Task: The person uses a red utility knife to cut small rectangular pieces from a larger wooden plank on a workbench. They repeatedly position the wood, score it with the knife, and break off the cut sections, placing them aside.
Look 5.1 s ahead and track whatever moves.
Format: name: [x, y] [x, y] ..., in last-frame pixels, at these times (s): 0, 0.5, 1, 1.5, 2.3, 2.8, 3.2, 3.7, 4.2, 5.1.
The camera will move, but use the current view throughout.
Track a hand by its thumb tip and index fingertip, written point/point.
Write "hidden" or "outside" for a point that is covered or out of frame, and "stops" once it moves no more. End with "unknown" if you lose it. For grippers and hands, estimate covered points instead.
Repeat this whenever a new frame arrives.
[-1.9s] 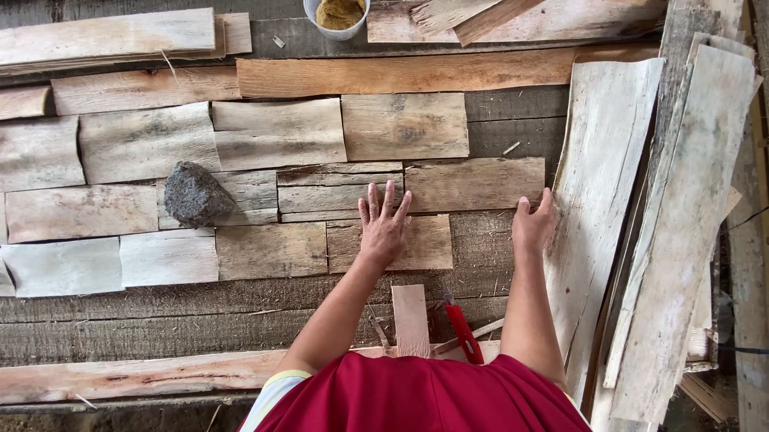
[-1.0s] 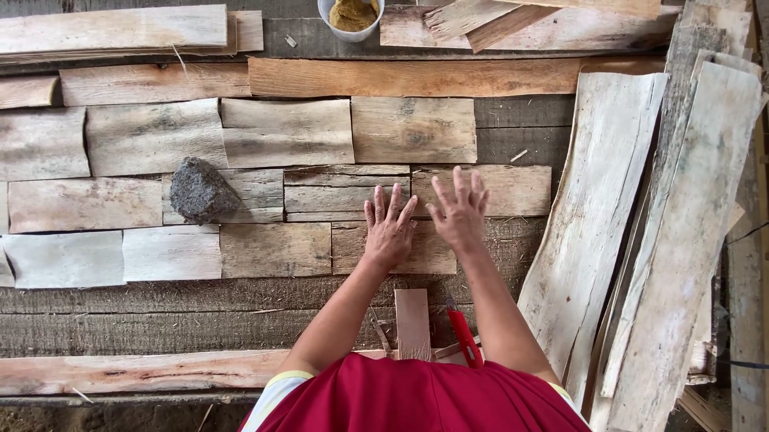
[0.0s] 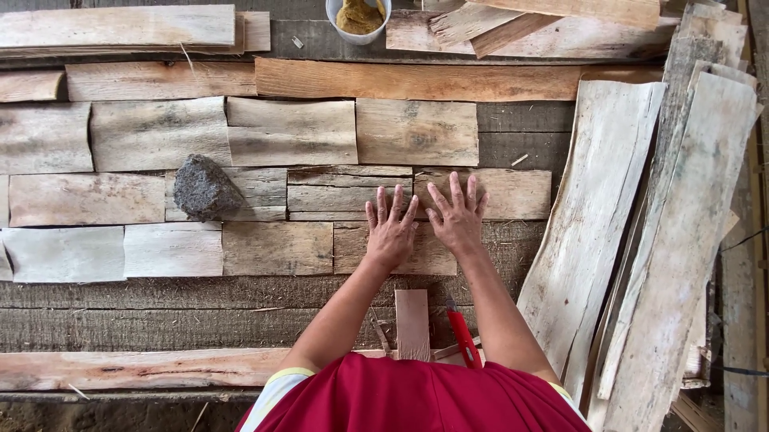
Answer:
red utility knife: [461, 335] [461, 335] [461, 335] [460, 329] [421, 343] [464, 384] [480, 393] [536, 375] [585, 388] outside
small rectangular wood piece: [412, 324] [412, 324] [412, 324] [412, 324] [412, 324] [452, 343] [467, 349] [482, 328] stops
left hand: [416, 226]/[417, 199] [406, 255]/[402, 225] [399, 272]/[395, 242] [394, 292]/[397, 263] [367, 341]/[374, 327] [364, 330]/[384, 319] [379, 325]/[388, 323] [447, 353]/[458, 338] [481, 372]/[490, 359] [571, 409]/[585, 395]
right hand: [428, 211]/[428, 185] [435, 261]/[447, 230] [435, 271]/[443, 240] [448, 315]/[466, 298] [403, 338]/[432, 324] [454, 346]/[463, 347] [470, 357]/[480, 361] [521, 363]/[535, 350] [572, 372]/[587, 368] [638, 418]/[656, 416]

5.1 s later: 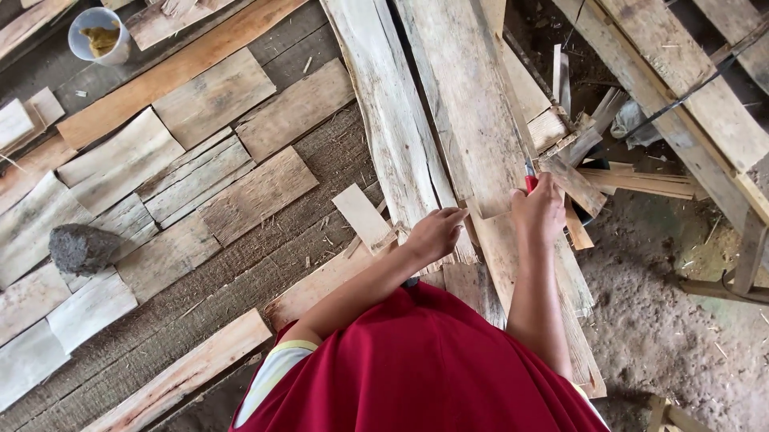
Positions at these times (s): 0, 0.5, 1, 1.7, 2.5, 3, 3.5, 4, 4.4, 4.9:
red utility knife: [532, 188] [489, 196] [498, 181] [517, 204] [329, 247] [302, 235] [281, 234] [284, 253] stops
dark weathered veneer sheet: hidden hidden [427, 94] [398, 107] [82, 345] [127, 351] [135, 338] stops
pale smudged veneer sheet: [466, 84] [382, 102] [384, 116] [431, 95] [431, 95] [431, 95] [431, 95] [431, 95] [431, 95] [421, 110]
gray veneer sheet with knot: hidden [462, 82] [470, 60] [476, 72] [482, 84] stops
left hand: [460, 229]/[468, 211] [411, 193]/[399, 172] [412, 219]/[399, 198] [430, 202]/[421, 188] [273, 294]/[264, 292] [280, 303]/[280, 297] [265, 318]/[263, 315] [295, 284]/[290, 278] [399, 247]/[401, 231] [425, 222]/[421, 209]
right hand: [517, 200]/[531, 189] [470, 193]/[484, 194] [492, 175]/[494, 173] [505, 181]/[510, 175] [306, 250]/[309, 218] [283, 243]/[281, 214] [286, 248]/[280, 229] [307, 251]/[301, 231] [424, 211]/[431, 190] [488, 180]/[495, 163]

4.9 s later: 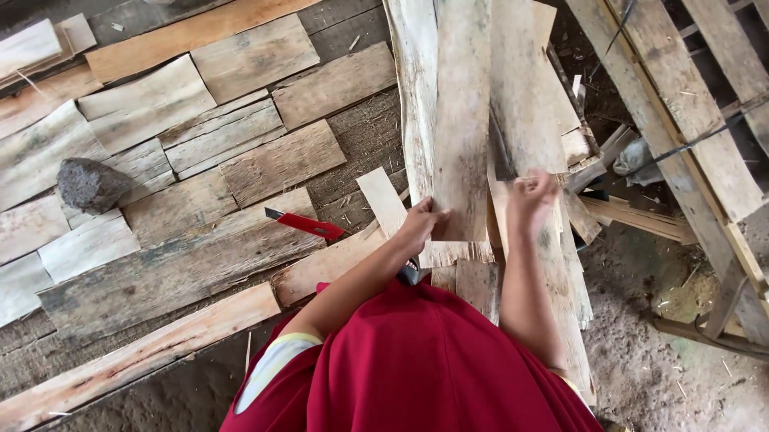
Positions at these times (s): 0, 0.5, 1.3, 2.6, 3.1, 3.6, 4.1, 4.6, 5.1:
pale smudged veneer sheet: [461, 108] [440, 114] [427, 66] [424, 95] outside outside outside hidden hidden
gray veneer sheet with knot: [526, 78] [512, 71] [317, 110] [215, 251] stops
mottled moldy veneer strip: hidden hidden [481, 68] [507, 37] [440, 89] [436, 69] [431, 75] hidden hidden
long cream veneer strip: hidden hidden hidden [522, 250] [522, 250] [503, 109] [529, 117] [442, 101] [437, 118]
left hand: [448, 217]/[444, 204] [432, 227]/[430, 217] [438, 230]/[435, 224] [447, 215]/[430, 190] [445, 202]/[410, 193] [448, 203]/[409, 194] [449, 200]/[413, 190] [466, 204]/[416, 191] [467, 211]/[419, 193]
right hand: [518, 185]/[528, 170] [512, 165]/[564, 153] [459, 179]/[469, 156] [538, 164]/[555, 156] [487, 192]/[493, 188] [525, 190]/[538, 184] [545, 188]/[559, 170] [480, 192]/[489, 176] [504, 198]/[548, 170]

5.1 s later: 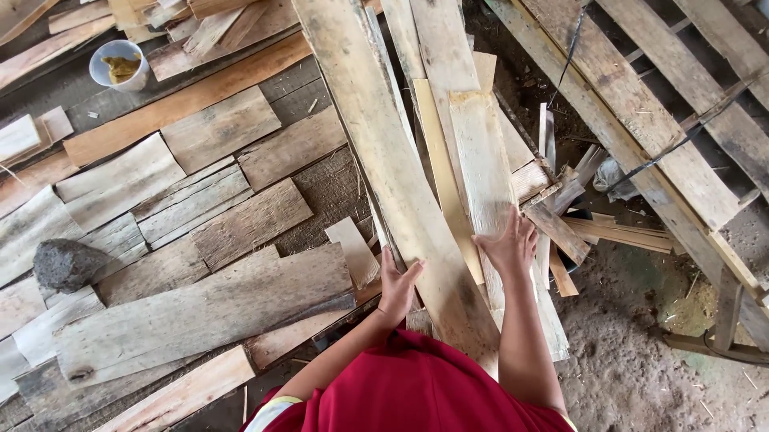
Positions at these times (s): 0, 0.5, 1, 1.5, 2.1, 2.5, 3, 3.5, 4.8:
long cream veneer strip: [390, 174] [395, 179] [385, 197] hidden hidden hidden hidden hidden hidden
whitish veneer sheet with glue-stained end: [487, 186] [492, 186] [444, 202] [405, 223] [401, 214] [347, 215] [378, 222] [376, 216] [348, 200]
short yellowish veneer sheet: [443, 168] [443, 168] [453, 164] [458, 162] [306, 142] [283, 325] stops
long gray-streaked veneer sheet: hidden hidden hidden [473, 151] [473, 151] [473, 151] [474, 149] [485, 155] [304, 301]
left hand: [430, 260]/[385, 244] [425, 263]/[386, 252] [412, 256]/[384, 249] [418, 263]/[373, 251] [413, 284]/[371, 251] [387, 290]/[366, 272] [406, 292]/[377, 263] [398, 288]/[364, 253] [390, 286]/[346, 264]
right hand: [471, 239]/[509, 209] [481, 235]/[512, 210] [457, 248]/[472, 217] [472, 245]/[503, 219] [468, 233]/[470, 217] [436, 224]/[442, 207] [468, 236]/[475, 214] [536, 210]/[536, 199] [430, 265]/[422, 213]

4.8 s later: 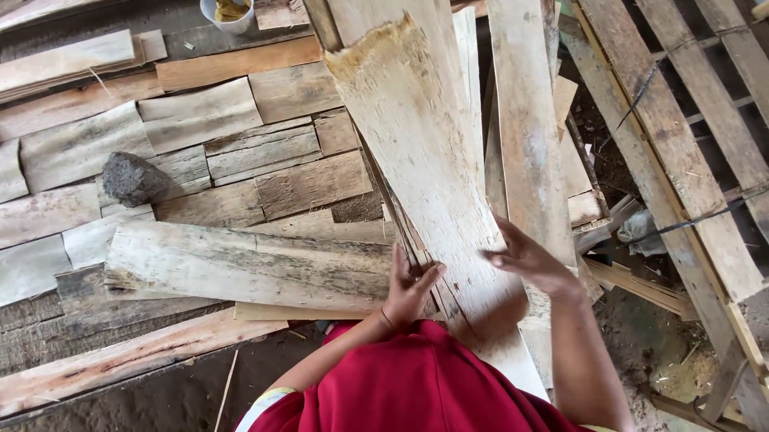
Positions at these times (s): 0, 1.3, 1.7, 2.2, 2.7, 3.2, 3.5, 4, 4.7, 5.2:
long cream veneer strip: hidden [84, 62] [137, 37] hidden hidden hidden hidden hidden hidden hidden
whitish veneer sheet with glue-stained end: [427, 180] [310, 115] [360, 10] outside outside hidden hidden hidden hidden hidden
wide white split veneer sheet: hidden hidden hidden [444, 111] [444, 111] [444, 111] [444, 111] [444, 111] [444, 111] [456, 124]
long tan veneer sheet: [529, 132] [529, 132] [529, 132] [529, 132] [529, 132] [529, 132] [529, 132] [528, 121] [513, 113] [522, 119]
left hand: [442, 272]/[398, 243] [322, 134]/[312, 134] [239, 59]/[237, 64] outside [270, 4]/[277, 9] [411, 145]/[416, 140] [451, 228]/[457, 213] [442, 261]/[448, 255] [430, 184]/[413, 170] [433, 170]/[428, 161]
right hand: [486, 260]/[486, 211] [352, 133]/[342, 138] [384, 18]/[379, 24] outside [325, 0]/outside [434, 113]/[439, 108] [528, 212]/[542, 210] [546, 241]/[558, 253] [515, 225]/[534, 225] [521, 234]/[544, 235]

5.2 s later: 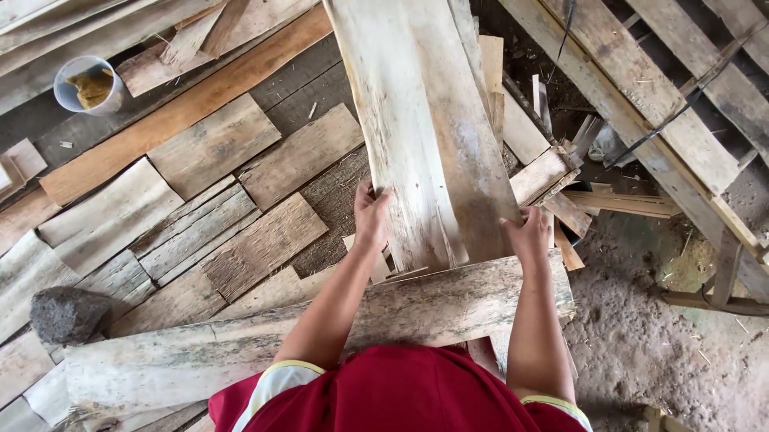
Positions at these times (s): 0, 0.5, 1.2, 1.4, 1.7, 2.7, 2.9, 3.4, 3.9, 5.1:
wide white split veneer sheet: [396, 132] [368, 87] [449, 132] [438, 124] [435, 125] [469, 99] [489, 81] outside [211, 85] outside
long tan veneer sheet: [463, 126] [451, 72] [459, 60] [454, 59] [451, 56] [513, 49] [536, 41] [587, 123] [23, 31] hidden
left hand: [389, 194]/[381, 185] [343, 115]/[328, 108] [451, 167]/[438, 160] [450, 171]/[418, 156] [449, 179]/[415, 179] [477, 140]/[461, 130] [486, 115]/[467, 98] [435, 38]/[390, 5] [267, 99]/[241, 102] [155, 10]/[164, 23]
right hand: [501, 224]/[524, 215] [518, 246]/[529, 237] [580, 280]/[566, 276] [564, 231]/[562, 226] [492, 209]/[520, 206] [467, 247]/[470, 239] [428, 260]/[436, 238] [430, 240]/[436, 236] [393, 117]/[382, 121] outside

